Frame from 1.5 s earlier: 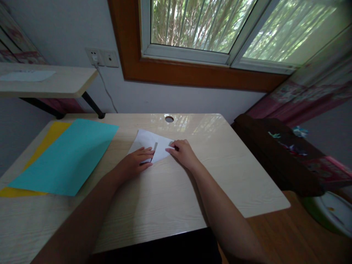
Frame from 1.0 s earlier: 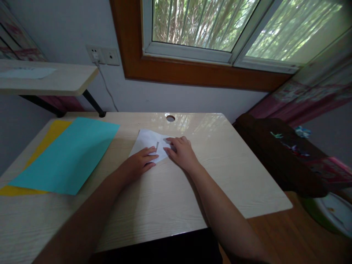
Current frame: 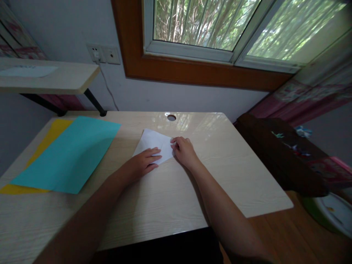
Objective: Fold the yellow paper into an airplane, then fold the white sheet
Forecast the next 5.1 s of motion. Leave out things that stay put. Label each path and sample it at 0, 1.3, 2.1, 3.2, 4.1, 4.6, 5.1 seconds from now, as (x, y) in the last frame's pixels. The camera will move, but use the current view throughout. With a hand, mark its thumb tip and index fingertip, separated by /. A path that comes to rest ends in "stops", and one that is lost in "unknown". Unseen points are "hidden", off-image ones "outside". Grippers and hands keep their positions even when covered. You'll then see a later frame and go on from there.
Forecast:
left hand: (156, 165)/(163, 158) (160, 164)/(167, 156) (162, 164)/(163, 152) (161, 169)/(167, 163) (160, 171)/(168, 166) (150, 159)/(159, 148) (152, 154)/(152, 140)
right hand: (175, 146)/(171, 143) (179, 146)/(175, 143) (174, 143)/(180, 139) (174, 142)/(174, 141) (166, 149)/(166, 145) (177, 143)/(172, 141) (167, 156)/(168, 150)

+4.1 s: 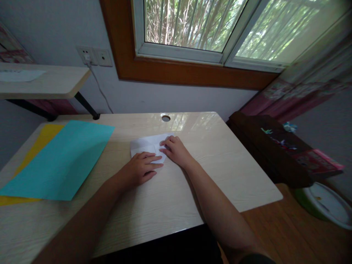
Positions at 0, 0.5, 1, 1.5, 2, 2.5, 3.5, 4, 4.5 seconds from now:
left hand: (155, 172)/(164, 166) (145, 160)/(154, 149) (148, 156)/(147, 142) (148, 157)/(149, 146) (145, 154)/(148, 147) (139, 149)/(143, 144) (140, 150)/(140, 141) (137, 147)/(132, 135) (137, 148)/(133, 138)
right hand: (161, 150)/(161, 146) (172, 143)/(167, 141) (162, 157)/(164, 150) (157, 160)/(159, 158) (153, 173)/(160, 160) (152, 168)/(160, 157) (155, 157)/(164, 153) (155, 163)/(160, 157) (176, 140)/(179, 131)

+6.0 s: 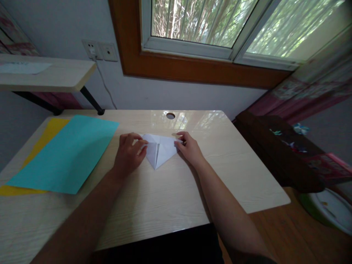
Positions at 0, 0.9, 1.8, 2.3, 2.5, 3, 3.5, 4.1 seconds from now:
left hand: (145, 147)/(147, 144) (157, 162)/(163, 151) (156, 163)/(163, 159) (157, 164)/(163, 156) (157, 165)/(162, 154) (157, 165)/(162, 153) (157, 165)/(161, 151) (154, 160)/(159, 155)
right hand: (177, 143)/(177, 135) (165, 150)/(160, 145) (167, 148)/(160, 143) (165, 153)/(160, 147) (165, 153)/(160, 148) (165, 153)/(161, 147) (165, 153)/(161, 146) (166, 150)/(164, 139)

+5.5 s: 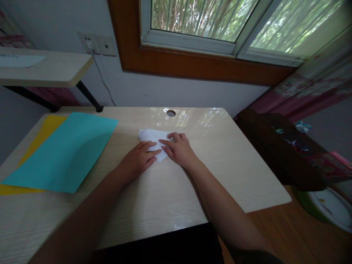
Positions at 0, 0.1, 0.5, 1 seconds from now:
right hand: (164, 148)/(160, 141) (164, 148)/(160, 140) (174, 143)/(172, 134) (186, 134)/(183, 131)

